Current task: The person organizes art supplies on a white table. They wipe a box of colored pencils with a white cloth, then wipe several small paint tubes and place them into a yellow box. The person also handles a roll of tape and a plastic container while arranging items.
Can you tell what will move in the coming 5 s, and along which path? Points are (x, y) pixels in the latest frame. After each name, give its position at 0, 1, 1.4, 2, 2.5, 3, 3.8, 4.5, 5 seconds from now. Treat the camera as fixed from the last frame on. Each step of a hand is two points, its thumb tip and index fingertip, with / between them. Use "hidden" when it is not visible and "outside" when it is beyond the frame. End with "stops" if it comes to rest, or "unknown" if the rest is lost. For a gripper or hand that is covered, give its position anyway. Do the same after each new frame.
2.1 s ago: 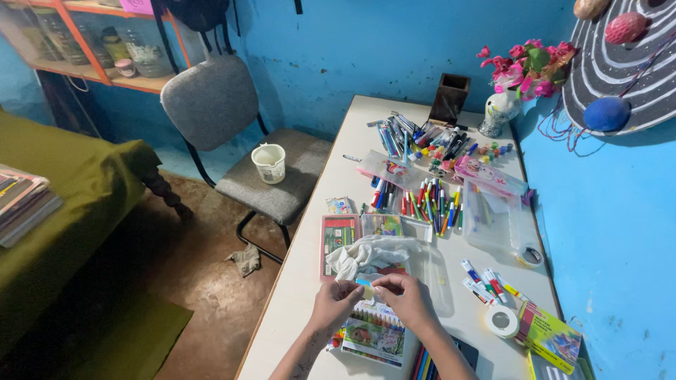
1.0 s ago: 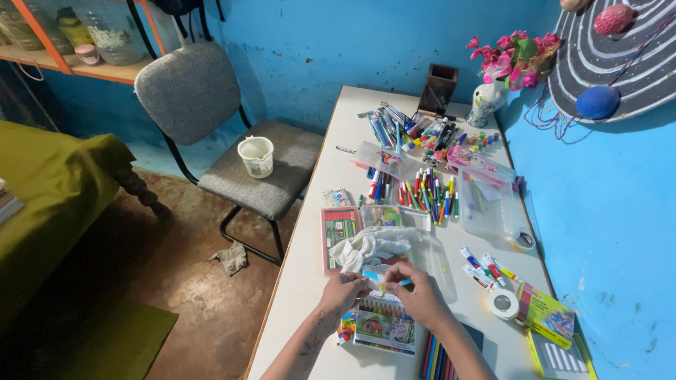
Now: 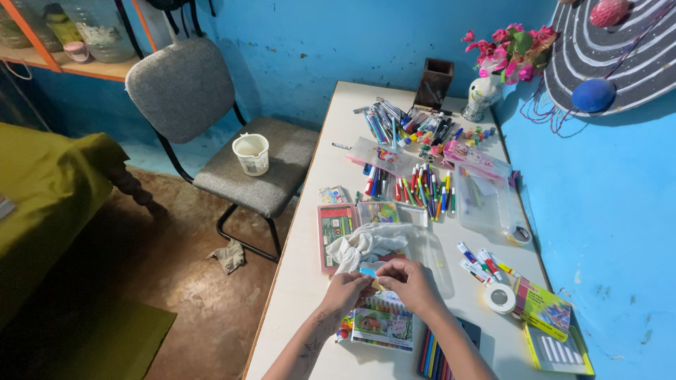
left hand: (368, 276)/(375, 283) (369, 281)/(374, 286) (371, 285)/(373, 282) (348, 271)/(327, 253) (375, 288)/(344, 268) (375, 287)/(341, 265) (363, 280)/(346, 270) (359, 276)/(355, 289) (364, 290)/(360, 293)
right hand: (380, 281)/(379, 276) (391, 283)/(385, 289) (387, 282)/(387, 289) (385, 288)/(387, 291) (382, 290)/(386, 290) (385, 297)/(387, 285) (382, 283)/(380, 280) (379, 277)/(376, 271) (374, 290)/(372, 286)

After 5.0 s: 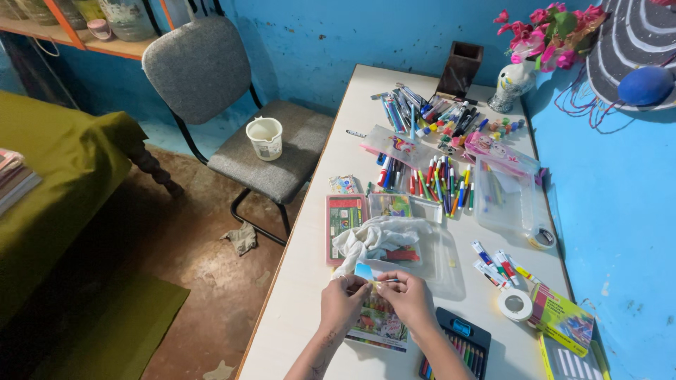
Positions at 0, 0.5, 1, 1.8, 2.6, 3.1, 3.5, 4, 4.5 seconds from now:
illustrated blue and white colored pencil box: (378, 308) (378, 308) (377, 311) (379, 303) (388, 302) (389, 305) (393, 310) (392, 302) (395, 304)
left hand: (368, 287)/(364, 289) (365, 281)/(350, 279) (368, 286)/(352, 281) (373, 277)/(363, 265) (369, 264)/(377, 254) (369, 266)/(373, 256) (371, 268)/(378, 260) (370, 262)/(378, 254) (377, 263)/(381, 251)
right hand: (379, 288)/(378, 283) (376, 284)/(378, 284) (374, 294)/(378, 294) (378, 287)/(384, 281) (386, 289)/(396, 287) (390, 296)/(396, 286) (387, 292)/(399, 289) (392, 291)/(396, 282) (398, 280)/(401, 277)

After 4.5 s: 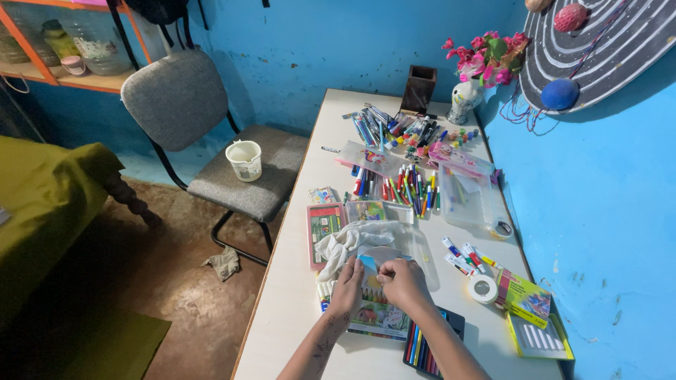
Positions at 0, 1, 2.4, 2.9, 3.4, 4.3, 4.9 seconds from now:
illustrated blue and white colored pencil box: (378, 300) (395, 307) (403, 311) (427, 346) (407, 367) (394, 374) (400, 367)
black tray of colored pencils: (434, 342) (434, 342) (434, 342) (438, 346) (455, 329) (447, 347) (447, 345)
left hand: (358, 262)/(362, 253) (378, 284)/(378, 276) (392, 344)/(380, 262) outside/(419, 308) outside/(407, 327) outside/(386, 311) outside/(404, 318)
right hand: (379, 277)/(382, 274) (407, 273)/(403, 269) (428, 292)/(420, 288) (429, 326)/(435, 318) (461, 313)/(459, 309) (457, 337)/(457, 334) (456, 335)/(452, 332)

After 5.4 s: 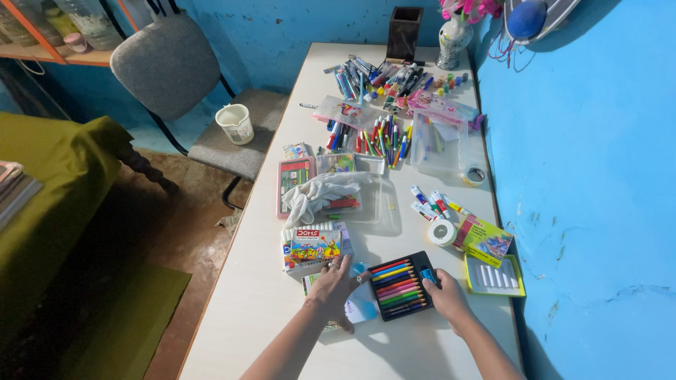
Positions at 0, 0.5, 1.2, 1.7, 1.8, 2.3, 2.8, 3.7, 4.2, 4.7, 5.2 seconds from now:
illustrated blue and white colored pencil box: (338, 297) (348, 302) (348, 302) (348, 302) (349, 287) (348, 290) (344, 290) (345, 301) (336, 300) (337, 293) (347, 292)
black tray of colored pencils: (402, 286) (404, 287) (402, 288) (401, 283) (403, 279) (402, 280) (402, 278) (396, 282) (381, 286) (382, 284) (377, 285)
left hand: (347, 336)/(369, 270) (362, 269)/(363, 269) (361, 257)/(369, 252) (388, 263)/(386, 254) (389, 308)/(386, 279) (371, 316)/(384, 304) (378, 313)/(378, 299) (389, 325)/(397, 312) (366, 334)/(348, 265) (366, 329)/(351, 257) (376, 324)/(364, 252)
right hand: (424, 280)/(426, 277) (422, 280)/(423, 277) (422, 281)/(423, 279) (419, 277)/(418, 276) (422, 274)/(423, 272) (421, 271)/(427, 268) (419, 270)/(424, 270) (412, 276)/(416, 276) (400, 280)/(408, 273) (402, 281)/(411, 281) (388, 283)/(400, 282)

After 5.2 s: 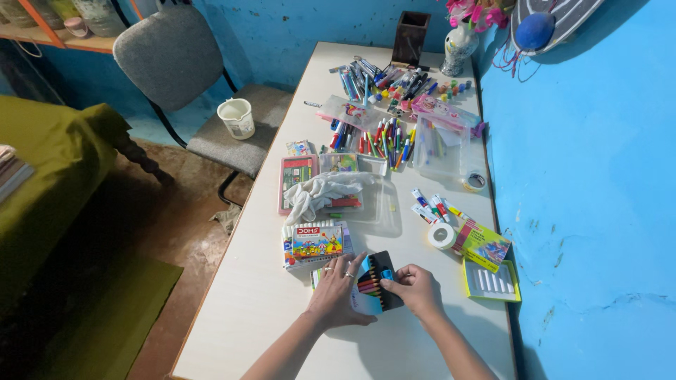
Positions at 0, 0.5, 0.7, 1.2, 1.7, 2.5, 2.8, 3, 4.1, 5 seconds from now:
illustrated blue and white colored pencil box: (344, 289) (357, 283) (357, 282) (362, 285) (363, 282) (372, 278) (377, 275) (379, 278) (391, 260) (398, 258)
black tray of colored pencils: (374, 283) (376, 281) (378, 280) (379, 283) hidden hidden hidden hidden hidden (398, 253)
left hand: (371, 322)/(362, 250) (381, 322)/(370, 245) (379, 323)/(376, 250) (385, 323)/(374, 257) (387, 319)/(381, 253) (394, 315)/(383, 245) (402, 314)/(386, 241) (403, 312)/(387, 241) (417, 281)/(377, 217) (418, 288)/(384, 228)
right hand: (384, 282)/(395, 281) (387, 282)/(388, 281) (393, 283)/(393, 276) (388, 286)/(394, 282) (386, 283)/(398, 273) (402, 275)/(399, 274) (400, 272)/(403, 271) (400, 272)/(405, 270) (425, 267)/(413, 251) (429, 252)/(426, 232)

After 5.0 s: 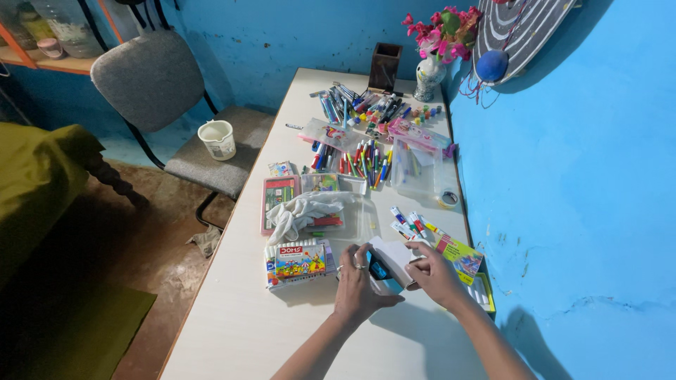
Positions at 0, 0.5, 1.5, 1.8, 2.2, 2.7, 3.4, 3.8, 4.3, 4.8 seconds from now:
illustrated blue and white colored pencil box: (378, 273) (379, 276) (379, 275) (379, 274) (376, 275) (379, 280) (383, 304) (377, 295) (379, 284) (370, 282)
left hand: (398, 303)/(365, 245) (399, 299)/(363, 242) (400, 303)/(364, 245) (398, 302)/(366, 244) (399, 303)/(364, 243) (401, 312)/(369, 244) (386, 296)/(373, 287) (375, 280)/(364, 281) (378, 277)/(363, 272) (310, 249)/(284, 238)
right hand: (407, 268)/(404, 248) (410, 284)/(402, 271) (391, 273)/(394, 256) (388, 272)/(395, 261) (385, 273)/(384, 264) (387, 274)/(393, 269) (392, 281)/(390, 276) (394, 267)/(388, 275) (393, 267)/(389, 266) (383, 265)/(384, 270)

